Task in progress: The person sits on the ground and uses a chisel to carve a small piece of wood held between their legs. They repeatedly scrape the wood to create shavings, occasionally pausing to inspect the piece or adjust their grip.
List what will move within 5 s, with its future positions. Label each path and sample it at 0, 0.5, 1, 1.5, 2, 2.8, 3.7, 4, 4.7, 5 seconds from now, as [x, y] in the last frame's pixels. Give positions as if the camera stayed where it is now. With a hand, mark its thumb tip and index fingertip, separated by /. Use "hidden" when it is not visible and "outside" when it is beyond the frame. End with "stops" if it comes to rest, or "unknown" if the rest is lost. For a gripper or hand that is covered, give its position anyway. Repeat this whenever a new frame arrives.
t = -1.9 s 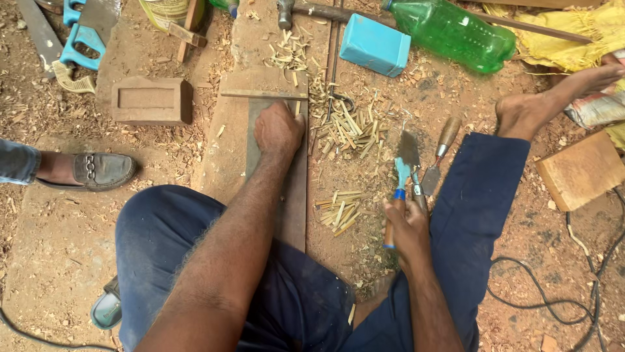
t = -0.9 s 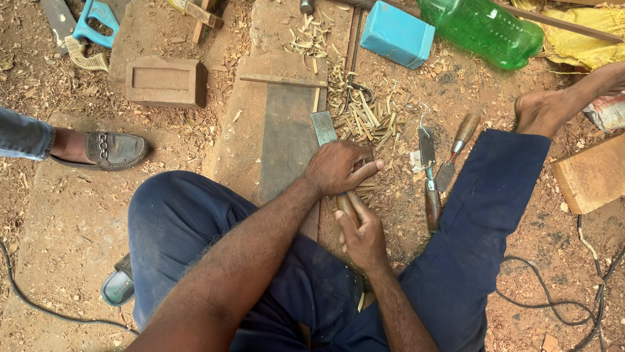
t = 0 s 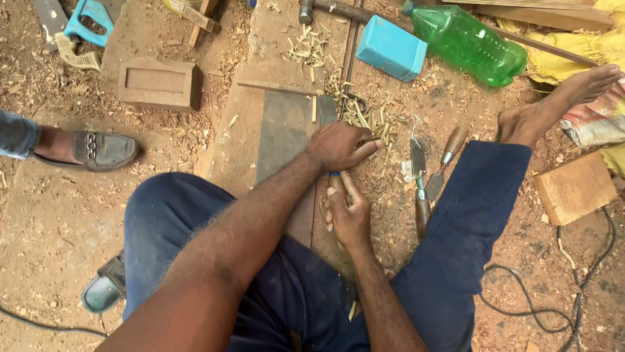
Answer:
wide chisel with turquoise neck and wooden handle: [333, 160] [328, 180] [328, 160] [363, 178] [355, 177] [340, 180] [332, 165] [344, 168] [335, 181] [328, 184]
left hand: [382, 144]/[367, 148] [370, 159]/[357, 165] [365, 131]/[359, 135] [312, 118]/[307, 116] [314, 114]/[306, 111] [385, 168]/[375, 163] [377, 154]/[363, 155] [330, 107]/[323, 106] [371, 151]/[364, 141] [374, 173]/[358, 170]
right hand: [329, 190]/[340, 169] [325, 211]/[335, 187] [324, 190]/[336, 169] [357, 206]/[370, 183] [350, 206]/[363, 181] [338, 211]/[347, 187] [326, 194]/[339, 175] [338, 194]/[350, 171] [335, 214]/[344, 191] [327, 215]/[335, 194]

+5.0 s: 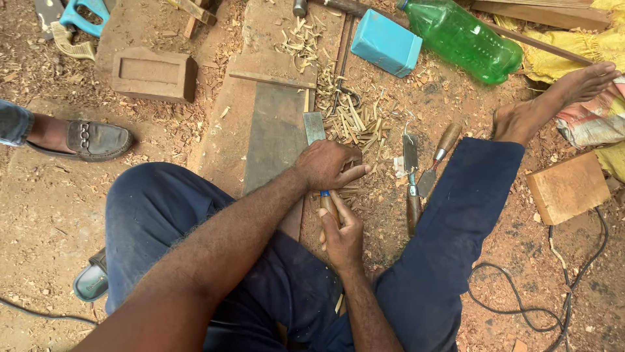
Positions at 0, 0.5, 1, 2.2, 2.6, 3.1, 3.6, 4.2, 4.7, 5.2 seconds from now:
wide chisel with turquoise neck and wooden handle: [322, 181] [321, 179] [324, 164] [365, 168] [378, 184] [381, 173] stops
small wooden peg: [307, 101] [307, 101] hidden [314, 103] [312, 109] [337, 179] hidden hidden hidden hidden
left hand: [368, 170]/[353, 168] [367, 166]/[352, 163] [330, 99]/[328, 96] [316, 113]/[299, 106] [299, 118]/[298, 115] [317, 176]/[323, 167] [295, 133]/[293, 136] [290, 119]/[282, 115] [357, 140]/[349, 112] [354, 159]/[354, 153]
right hand: [321, 212]/[329, 191] [316, 204]/[326, 184] [323, 190]/[334, 168] [365, 189]/[378, 174] [385, 203]/[392, 201] [329, 181]/[332, 153] [355, 201]/[355, 200] [356, 150]/[359, 155] [374, 188]/[370, 190] [374, 173]/[377, 170]

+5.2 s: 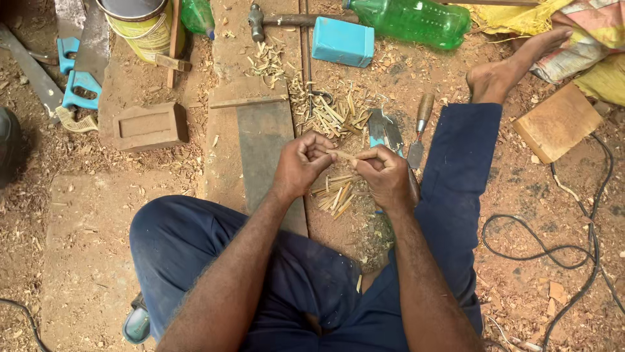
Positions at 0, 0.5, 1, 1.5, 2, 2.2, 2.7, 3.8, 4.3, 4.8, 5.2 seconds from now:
wide chisel with turquoise neck and wooden handle: [379, 163] [379, 163] [379, 163] [377, 165] [344, 188] [342, 187] [314, 182] [312, 162] [340, 169] [311, 176] [309, 169]
small wooden peg: [342, 154] [332, 152] [284, 125] [281, 111] [280, 114] [280, 111] [278, 109] [278, 109] [282, 115] [283, 108] [283, 108]
left hand: [334, 155]/[332, 150] [321, 158]/[319, 150] [285, 135]/[279, 134] [283, 119]/[275, 124] [282, 125]/[278, 126] [287, 117]/[278, 120] [349, 159]/[335, 162] [333, 131]/[332, 125] [290, 124]/[279, 130] [344, 148]/[332, 152] [342, 140]/[327, 145]
right hand: [356, 162]/[358, 159] [358, 165]/[365, 153] [374, 184]/[384, 183] [374, 187]/[379, 181] [345, 213]/[352, 187] [344, 213]/[351, 187] [320, 207]/[326, 188] [313, 188]/[320, 167] [337, 188]/[346, 167] [316, 196]/[320, 177] [311, 188]/[318, 168]

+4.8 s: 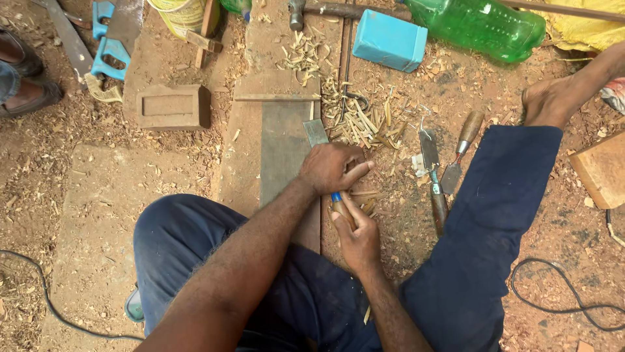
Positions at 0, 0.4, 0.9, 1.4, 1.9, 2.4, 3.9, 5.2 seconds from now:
wide chisel with turquoise neck and wooden handle: [332, 186] [330, 175] [375, 177] [357, 178] [336, 190] [334, 183] [421, 170] [417, 179]
small wooden peg: [311, 111] [311, 111] [313, 114] [311, 113] [313, 113] [313, 113] [361, 174] hidden
left hand: [374, 166]/[360, 166] [372, 156]/[354, 156] [313, 122]/[299, 128] [324, 121]/[303, 123] [381, 175]/[358, 175] [377, 171]/[364, 161] [356, 181]/[345, 177] [365, 174]/[362, 170]
right hand: [335, 214]/[342, 192] [331, 204]/[341, 181] [369, 200]/[382, 179] [353, 207]/[365, 183] [338, 221]/[347, 198] [333, 208]/[344, 187] [411, 188]/[417, 188] [385, 177]/[386, 165]

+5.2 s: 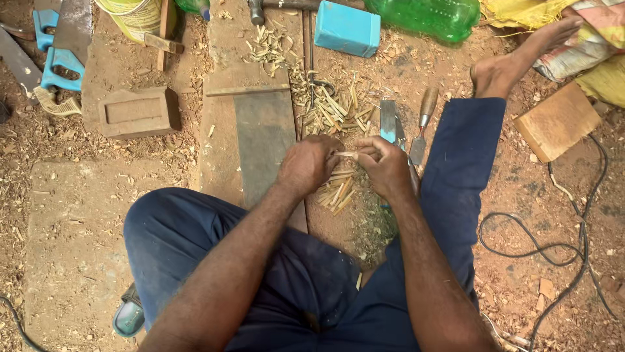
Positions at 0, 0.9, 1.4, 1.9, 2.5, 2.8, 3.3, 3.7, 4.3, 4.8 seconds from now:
wide chisel with turquoise neck and wooden handle: [388, 154] [387, 158] [373, 157] [313, 177] [308, 174] [305, 164] [303, 153] [335, 152] [315, 171] [306, 174]
small wooden peg: [346, 154] [287, 113] [281, 103] [280, 105] [280, 105] [280, 105] [278, 104] [276, 104] [266, 100] [266, 100]
left hand: [341, 156]/[338, 153] [287, 123]/[283, 122] [285, 114]/[277, 115] [350, 158]/[336, 155] [345, 155]/[337, 144] [340, 152]/[329, 142] [318, 110]/[316, 108] [282, 117]/[275, 121] [337, 139]/[327, 128] [341, 151]/[331, 151]
right hand: [360, 157]/[359, 147] [374, 185]/[391, 179] [365, 187]/[376, 166] [317, 204]/[325, 182] [309, 199]/[318, 178] [304, 189]/[316, 170] [303, 177]/[310, 157] [334, 172]/[343, 154] [318, 195]/[323, 172] [307, 198]/[314, 181]

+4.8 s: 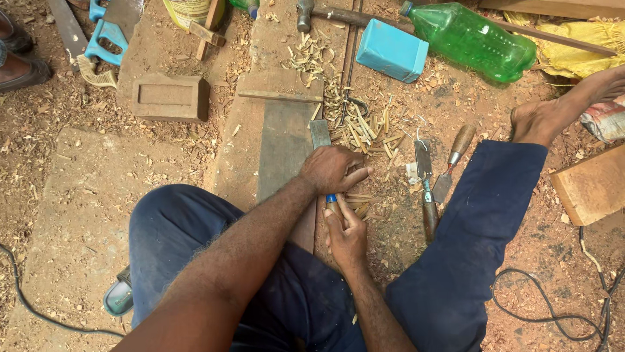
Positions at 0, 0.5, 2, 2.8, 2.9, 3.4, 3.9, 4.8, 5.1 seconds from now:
wide chisel with turquoise neck and wooden handle: [328, 187] [332, 167] [327, 183] [327, 177] [326, 178] [325, 168] [326, 165] [408, 201] [418, 227]
small wooden peg: [315, 112] [315, 112] [315, 112] [315, 112] [315, 112] [315, 112] [315, 112] [343, 149] [375, 185]
left hand: [371, 172]/[359, 169] [378, 150]/[366, 152] [369, 168]/[356, 166] [368, 161]/[358, 157] [368, 164]/[359, 159] [367, 155]/[355, 153] [365, 148]/[356, 145] [332, 161]/[336, 155] [358, 189]/[361, 183]
right hand: [326, 212]/[335, 195] [328, 190]/[339, 174] [326, 208]/[335, 191] [328, 201]/[334, 185] [326, 203]/[334, 186] [324, 194]/[332, 177] [322, 190]/[332, 172] [403, 203]/[410, 196] [376, 195]/[377, 172]

